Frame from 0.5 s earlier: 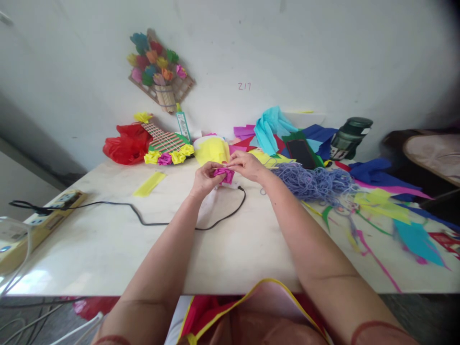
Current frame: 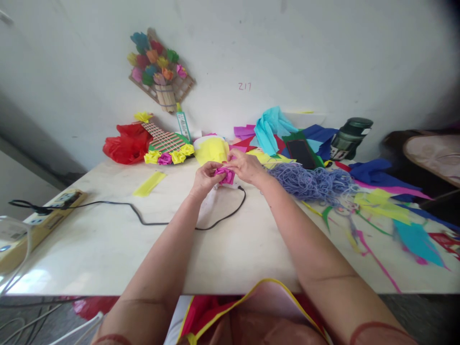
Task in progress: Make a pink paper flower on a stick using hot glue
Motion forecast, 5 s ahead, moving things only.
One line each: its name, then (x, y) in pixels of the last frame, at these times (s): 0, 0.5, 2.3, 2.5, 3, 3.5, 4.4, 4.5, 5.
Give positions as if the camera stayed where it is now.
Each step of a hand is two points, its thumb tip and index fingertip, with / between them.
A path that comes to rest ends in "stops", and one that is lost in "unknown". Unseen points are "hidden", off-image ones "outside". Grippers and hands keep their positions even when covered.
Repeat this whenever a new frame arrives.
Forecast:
thin wooden stick: (231, 163) (231, 161) (238, 153) (239, 152) (239, 153) (237, 155) (237, 159) (237, 160) (236, 164)
right hand: (227, 167)/(224, 170) (227, 165)/(226, 164) (227, 159)/(238, 165) (230, 159)/(237, 164) (233, 162)/(236, 165) (233, 165)/(238, 168) (232, 153)/(238, 165) (235, 151)/(240, 164) (236, 165)/(246, 170)

